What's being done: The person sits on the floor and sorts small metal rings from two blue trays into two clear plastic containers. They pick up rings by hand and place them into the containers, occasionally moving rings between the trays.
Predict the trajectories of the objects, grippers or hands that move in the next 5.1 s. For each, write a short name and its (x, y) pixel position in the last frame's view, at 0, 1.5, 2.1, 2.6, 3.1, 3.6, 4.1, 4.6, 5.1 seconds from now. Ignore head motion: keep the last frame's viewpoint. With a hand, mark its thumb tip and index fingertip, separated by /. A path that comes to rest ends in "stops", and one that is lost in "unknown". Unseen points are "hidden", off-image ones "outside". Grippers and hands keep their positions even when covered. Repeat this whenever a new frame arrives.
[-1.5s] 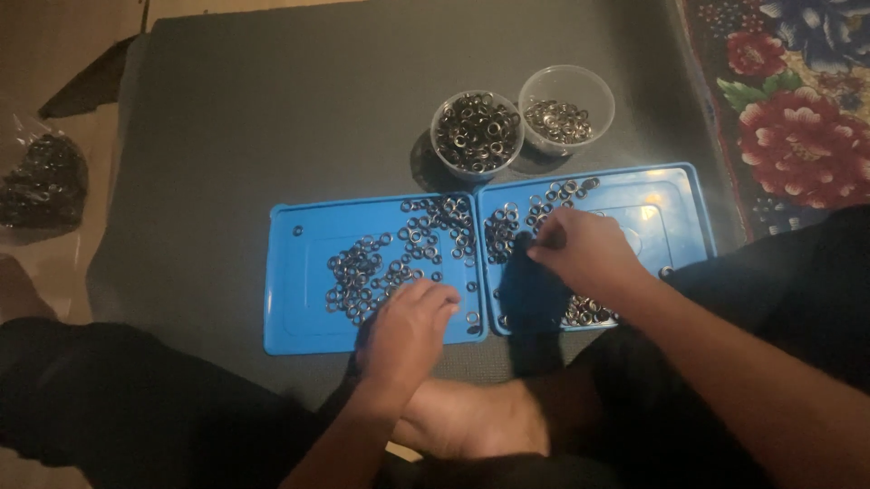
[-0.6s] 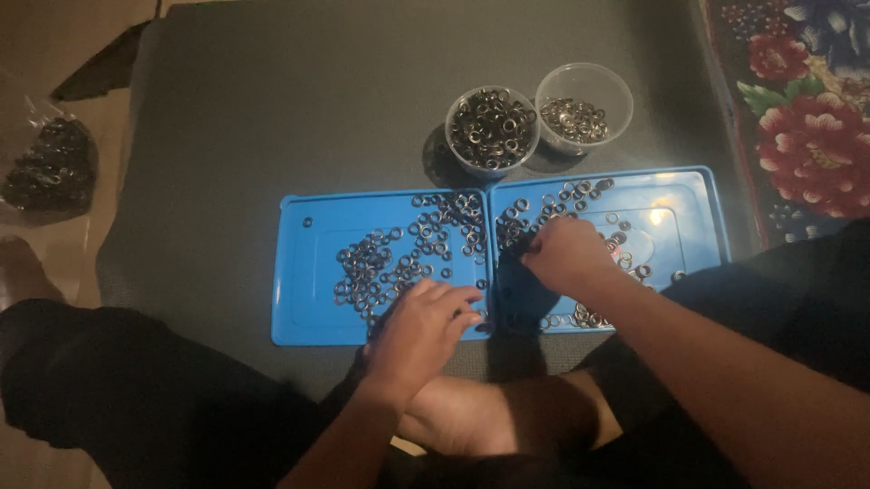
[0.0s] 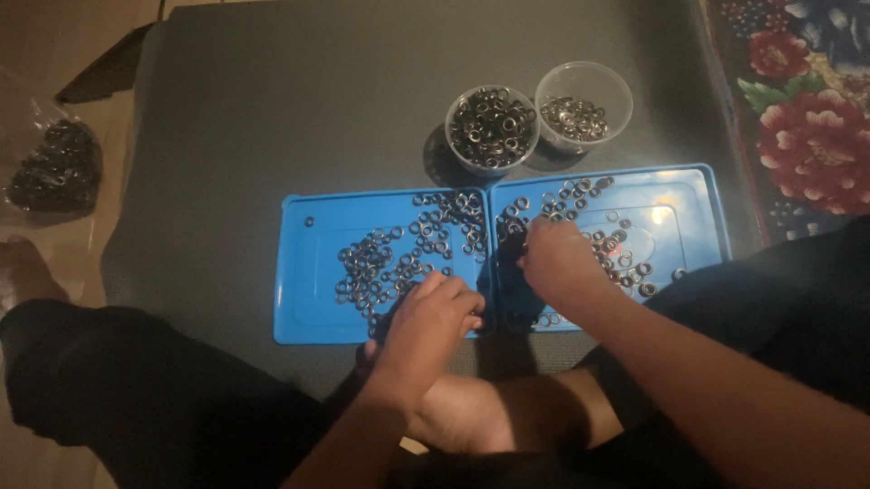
left hand: (479, 322)/(477, 315) (469, 312)/(470, 305) (473, 302)/(477, 287) (525, 275)/(527, 262) (520, 279)/(531, 264) (510, 288)/(527, 266) (530, 275)/(532, 294) (543, 320)/(552, 303) (529, 318)/(546, 311)
right hand: (523, 265)/(542, 252) (636, 273)/(647, 253) (634, 267)/(639, 253) (589, 278)/(572, 264) (590, 284)/(578, 269) (578, 280)/(572, 265) (582, 292)/(567, 278) (592, 316)/(568, 307) (577, 323)/(560, 304)

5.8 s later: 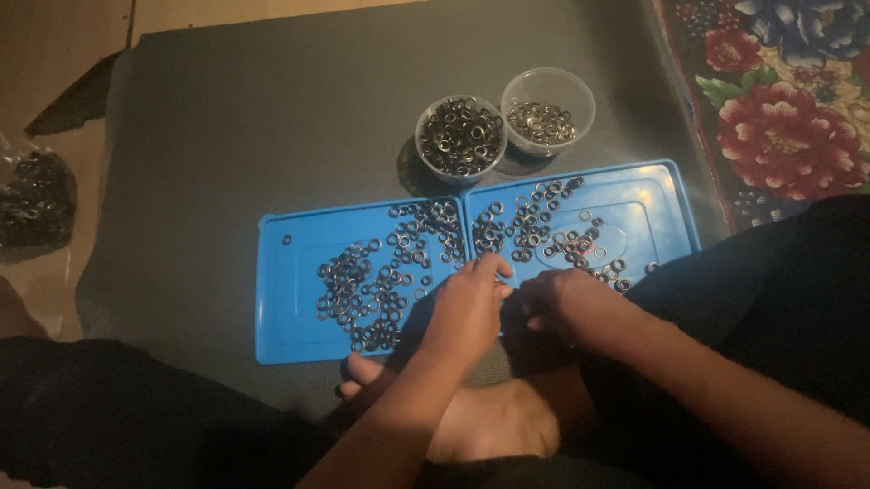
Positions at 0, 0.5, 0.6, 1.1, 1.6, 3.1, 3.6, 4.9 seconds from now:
small bunch of silver rings: hidden hidden hidden hidden hidden (511, 251) (524, 119) hidden
small bunch of silver rings: hidden hidden hidden hidden hidden hidden (544, 305) (535, 105)
left hand: (506, 288)/(506, 277) (514, 296)/(512, 282) (503, 276)/(504, 293) (501, 303)/(501, 282) (502, 298)/(504, 284) (514, 258)/(513, 257) (531, 123)/(528, 117) (491, 274)/(490, 269)
right hand: (534, 323)/(529, 309) (573, 284)/(553, 273) (567, 295)/(548, 288) (532, 320)/(536, 309) (548, 322)/(525, 314) (534, 316)/(527, 307) (546, 320)/(537, 305) (554, 112)/(538, 99)

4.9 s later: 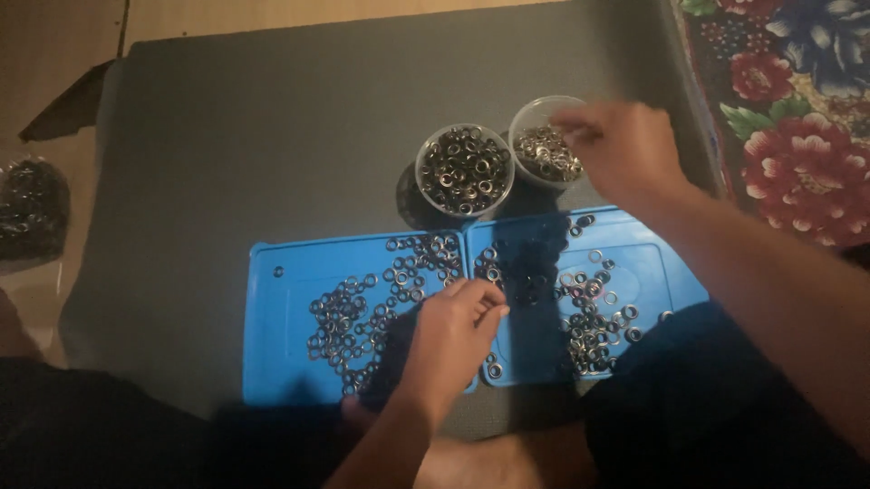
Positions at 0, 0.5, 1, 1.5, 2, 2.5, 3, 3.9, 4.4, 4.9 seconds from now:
pile of dark metal rings: (590, 340) (586, 296) (584, 276) (572, 279) (572, 279) (572, 279) (562, 263) (562, 248) (576, 238) (576, 238)
left hand: (503, 311)/(502, 306) (524, 358)/(513, 332) (519, 336)/(514, 319) (525, 382)/(533, 353) (554, 387)/(553, 338) (544, 375)/(547, 315) (543, 375)/(540, 321) (547, 368)/(542, 315) (531, 377)/(525, 321) (518, 339)/(504, 332)
right hand: (581, 140)/(563, 124) (597, 332)/(578, 278) (603, 283)/(600, 269) (605, 354)/(594, 343) (592, 331)/(605, 345) (592, 327)/(591, 329) (587, 280)/(556, 260) (596, 264)/(560, 248) (584, 287)/(584, 276) (581, 299)/(563, 288)

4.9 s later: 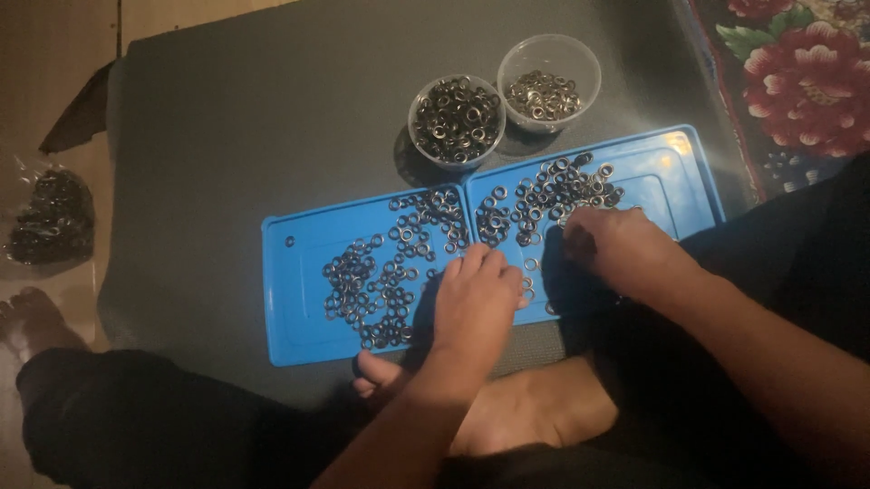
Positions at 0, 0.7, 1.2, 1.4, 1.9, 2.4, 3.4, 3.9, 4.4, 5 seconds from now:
left hand: (525, 295)/(510, 290) (526, 285)/(519, 264) (530, 294)/(519, 286) (527, 297)/(518, 288) (526, 296)/(520, 290) (521, 285)/(522, 270) (519, 281)/(511, 265) (519, 302)/(520, 299) (526, 312)/(525, 292) (510, 303)/(515, 305)
right hand: (582, 246)/(564, 238) (584, 259)/(568, 247) (579, 267)/(563, 249) (580, 265)/(559, 244) (582, 294)/(576, 285) (564, 303)/(567, 297) (562, 265)/(549, 250) (553, 273)/(537, 261) (550, 273)/(541, 267) (561, 276)/(555, 267)

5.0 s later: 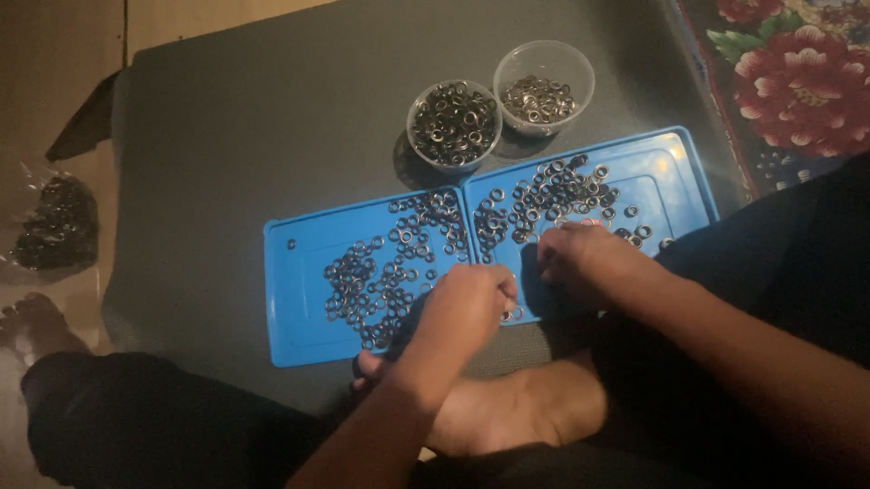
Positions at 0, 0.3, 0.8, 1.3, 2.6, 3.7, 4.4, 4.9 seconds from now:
small bunch of silver rings: (508, 302) (514, 303) hidden hidden hidden hidden (527, 303) hidden
left hand: (503, 300)/(509, 302) (512, 309)/(513, 302) (510, 312)/(512, 307) (527, 309)/(516, 309) (513, 289)/(501, 287) (536, 307)/(522, 303) (546, 312)/(523, 299) (526, 298)/(527, 292)
right hand: (552, 273)/(547, 264) (563, 277)/(541, 273) (548, 303)/(545, 297) (554, 309)/(535, 289) (559, 305)/(566, 294) (567, 308)/(562, 301) (571, 299)/(576, 287) (589, 290)/(597, 291)

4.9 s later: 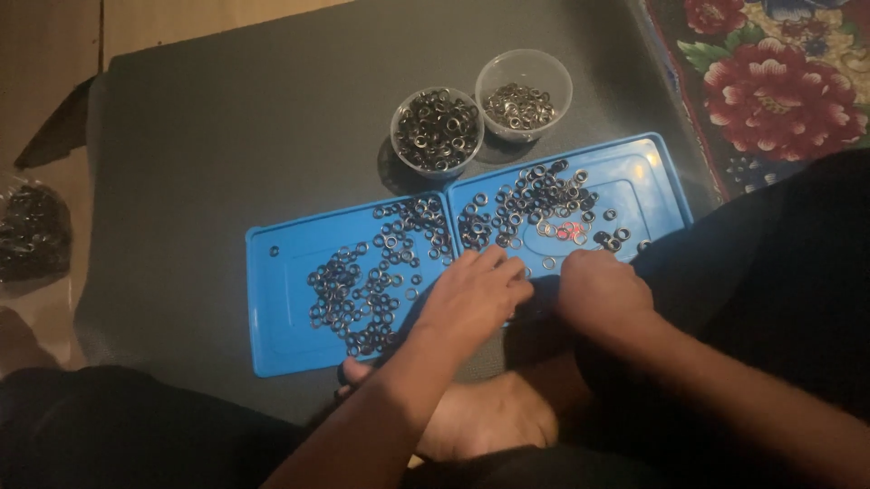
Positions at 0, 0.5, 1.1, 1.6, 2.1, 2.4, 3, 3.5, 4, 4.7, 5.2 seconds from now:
left hand: (514, 303)/(515, 297) (514, 312)/(514, 308) (523, 279)/(523, 273) (532, 274)/(527, 264) (513, 270)/(528, 250) (513, 267)/(527, 252) (514, 260)/(516, 257) (509, 263)/(512, 257) (512, 266)/(513, 255) stops
right hand: (575, 294)/(583, 296) (560, 294)/(557, 292) (605, 239)/(587, 230) (564, 262)/(556, 250) (553, 269)/(547, 253) (547, 267)/(541, 253) (562, 281)/(560, 266) (557, 272)/(558, 260) (553, 266)/(562, 251) (572, 273)/(564, 256) (554, 274)/(551, 255)

